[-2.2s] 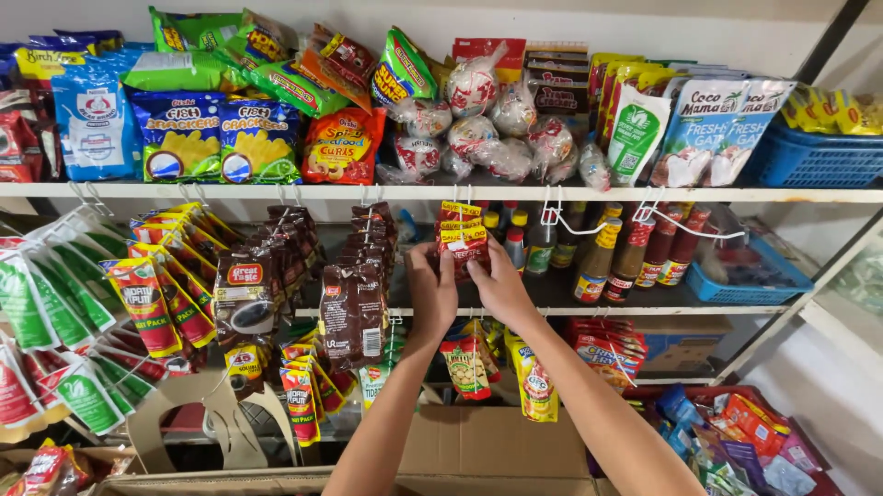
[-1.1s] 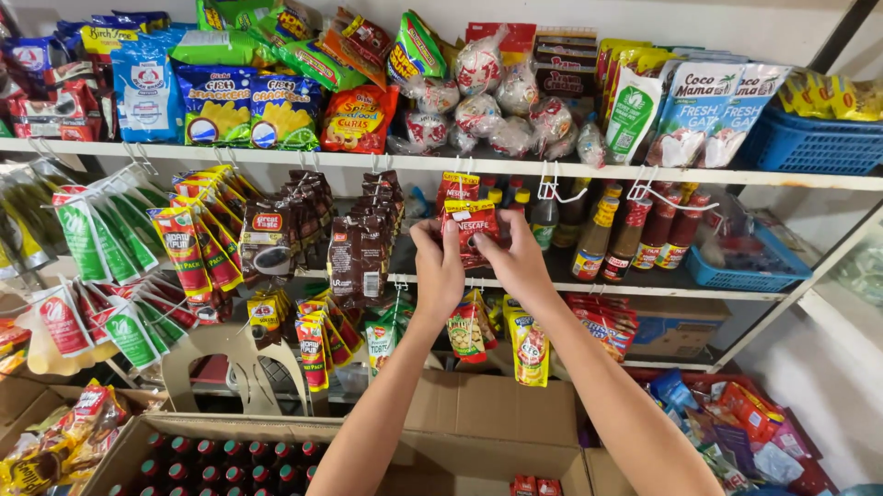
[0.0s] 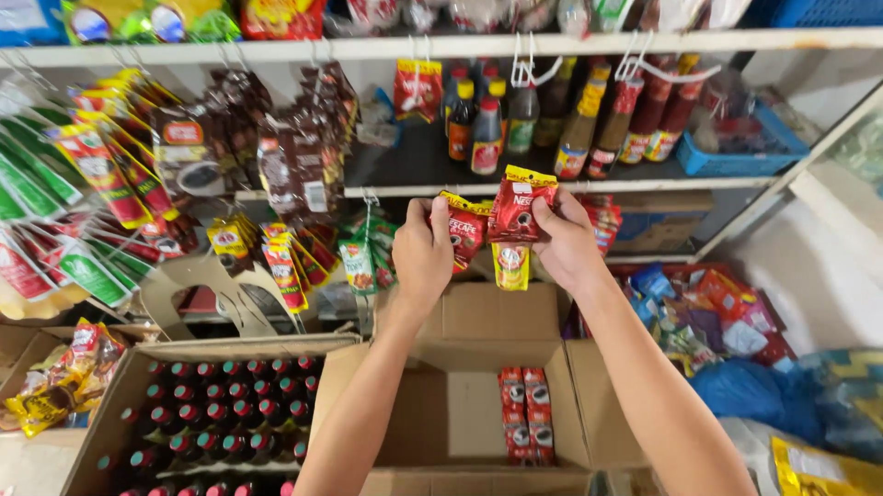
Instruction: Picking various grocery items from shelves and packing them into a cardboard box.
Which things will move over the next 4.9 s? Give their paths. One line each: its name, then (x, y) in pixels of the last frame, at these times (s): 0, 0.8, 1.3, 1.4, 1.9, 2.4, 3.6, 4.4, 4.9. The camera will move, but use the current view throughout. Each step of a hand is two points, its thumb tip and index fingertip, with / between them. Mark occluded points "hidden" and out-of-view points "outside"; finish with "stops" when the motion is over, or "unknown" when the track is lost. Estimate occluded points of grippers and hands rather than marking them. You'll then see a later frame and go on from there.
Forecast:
red Nescafe sachet with yellow top: (521, 205) (556, 359) (544, 414) (542, 419) (540, 434) stops
red Nescafe sachet with yellow top: (464, 227) (514, 346) (517, 415) (516, 423) (513, 431) (516, 438) stops
left hand: (440, 200)/(438, 210) (496, 330)/(495, 333) (506, 402)/(502, 407) (505, 410)/(502, 415) (503, 419)/(502, 425) (503, 429)/(500, 432) (507, 433)/(504, 436) (511, 447)/(508, 433) (514, 451)/(508, 432)
right hand: (540, 199)/(531, 185) (570, 342)/(559, 345) (550, 405)/(553, 402) (548, 409)/(549, 405) (551, 423)/(546, 426) (540, 420)/(547, 419) (529, 454)/(529, 454) (515, 452)/(519, 446) (520, 453)/(525, 456)

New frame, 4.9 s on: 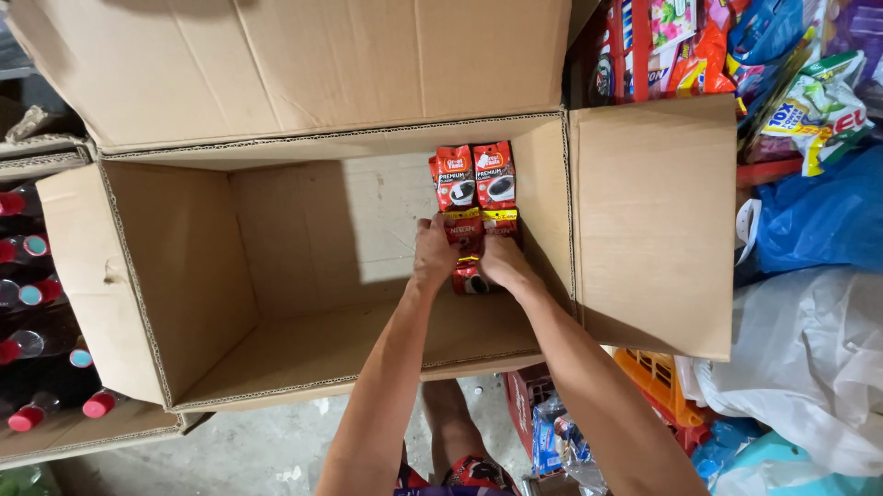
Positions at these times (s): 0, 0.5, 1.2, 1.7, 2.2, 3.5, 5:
red Nescafe sachet with yellow top: (501, 225) (498, 228) hidden hidden (466, 290) stops
red Nescafe sachet with yellow top: (462, 230) (459, 233) (437, 272) stops
left hand: (456, 245)/(447, 218) (458, 247)/(438, 215) (432, 228)/(434, 203) (187, 286)/(280, 204) unknown
right hand: (465, 253)/(473, 250) (484, 270)/(481, 245) (445, 241)/(445, 239) (311, 278)/(301, 255) unknown

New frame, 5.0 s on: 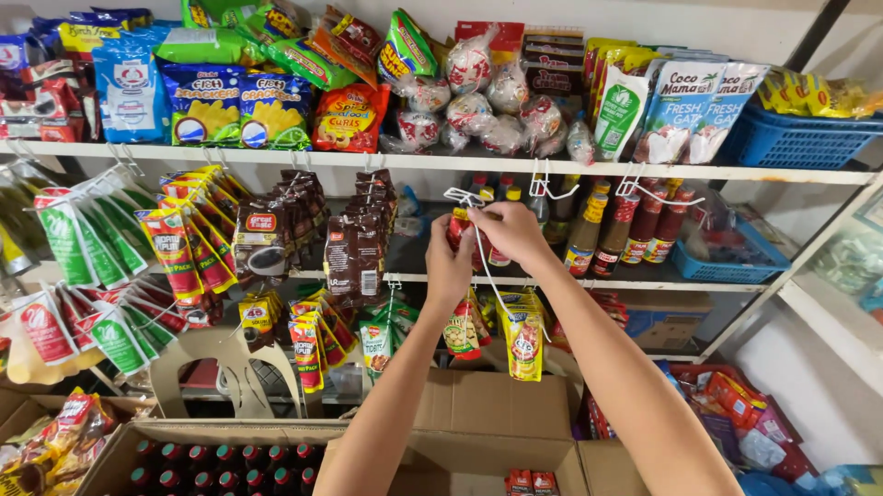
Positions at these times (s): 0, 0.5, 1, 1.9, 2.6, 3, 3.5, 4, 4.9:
red Nescafe sachet with yellow top: (464, 234) (492, 270) (498, 304) (471, 292) (495, 307) (544, 390) outside outside outside
white wire display hook: (480, 242) (492, 231) (490, 223) (474, 204) stops
left hand: (470, 229)/(453, 216) (492, 281)/(476, 263) (497, 312)/(484, 290) (471, 298)/(459, 281) (485, 304)/(469, 303) (526, 381)/(525, 377) (543, 494)/(544, 490) outside outside
right hand: (472, 213)/(479, 221) (479, 200)/(475, 201) (475, 196)/(478, 202) (463, 194)/(465, 194) (506, 257)/(500, 267) (555, 377)/(552, 375) (582, 491)/(581, 490) outside outside

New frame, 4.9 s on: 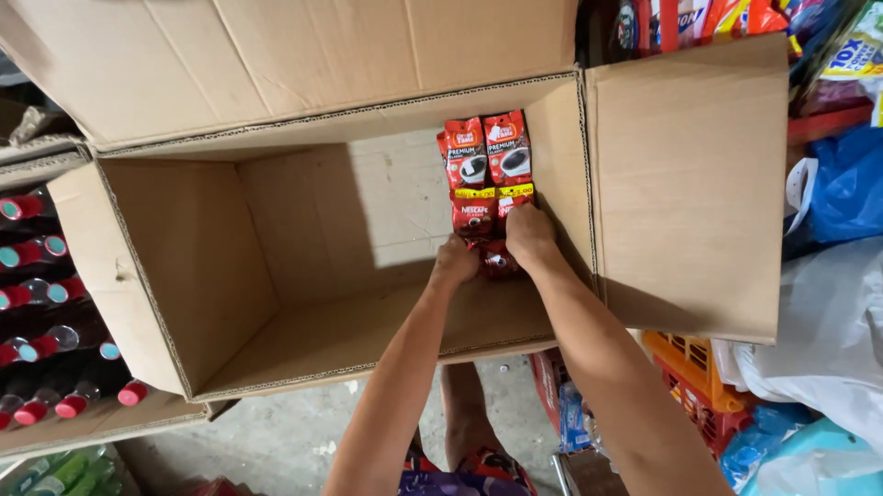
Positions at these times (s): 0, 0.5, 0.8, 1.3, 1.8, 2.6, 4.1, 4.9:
red Nescafe sachet with yellow top: (495, 256) (483, 261) (482, 263) (510, 285) stops
left hand: (478, 248)/(458, 243) (464, 257)/(435, 206) (473, 256)/(436, 208) (439, 253)/(416, 217) (340, 387)/(328, 298) unknown
right hand: (518, 228)/(516, 227) (485, 283)/(489, 265) (487, 281)/(496, 273) (484, 278)/(485, 267) (403, 412)/(403, 358) unknown

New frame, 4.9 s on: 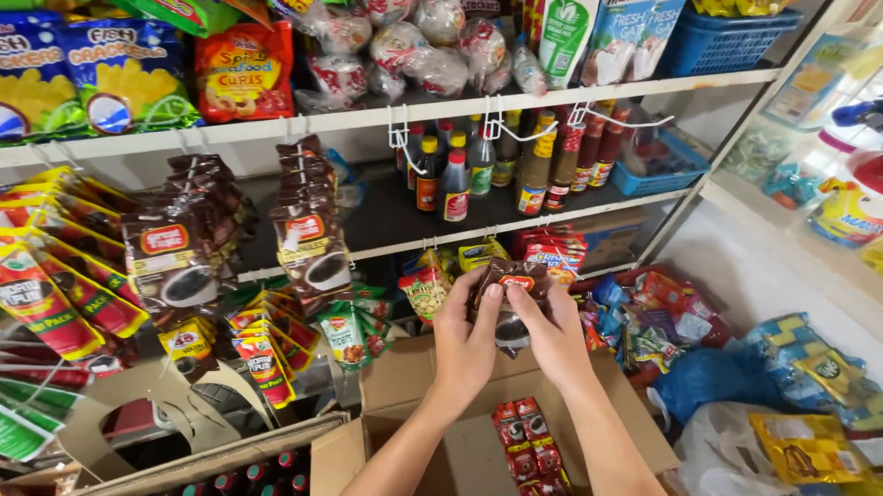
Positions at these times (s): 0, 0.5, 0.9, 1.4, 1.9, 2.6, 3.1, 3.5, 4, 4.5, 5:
brown Great Taste coffee sachet: (510, 303) (564, 318) (562, 343) (531, 383) (501, 438) (487, 442) (484, 449) (483, 445) (479, 437) stops
left hand: (496, 287)/(493, 269) (557, 314)/(533, 288) (562, 350)/(535, 330) (524, 393)/(522, 395) (490, 441)/(489, 449) (479, 449)/(476, 452) (476, 456)/(472, 460) (475, 451)/(470, 444) (477, 466)/(486, 435) (482, 466)/(486, 440) (478, 461)/(478, 428)
right hand: (516, 289)/(510, 278) (582, 290)/(561, 295) (580, 320)/(556, 327) (546, 361)/(529, 369) (511, 441)/(511, 445) (502, 460)/(500, 442) (516, 451)/(504, 430) stops

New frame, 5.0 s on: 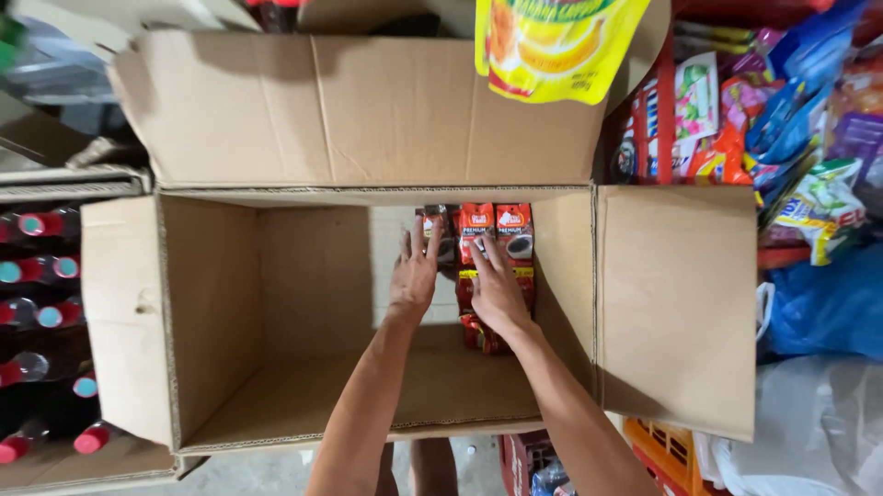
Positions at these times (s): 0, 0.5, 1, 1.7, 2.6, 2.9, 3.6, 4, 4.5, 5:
left hand: (422, 264)/(434, 221) (425, 298)/(412, 253) (327, 341)/(289, 279) unknown
right hand: (479, 281)/(473, 242) (451, 313)/(452, 275) (418, 302)/(419, 265) unknown

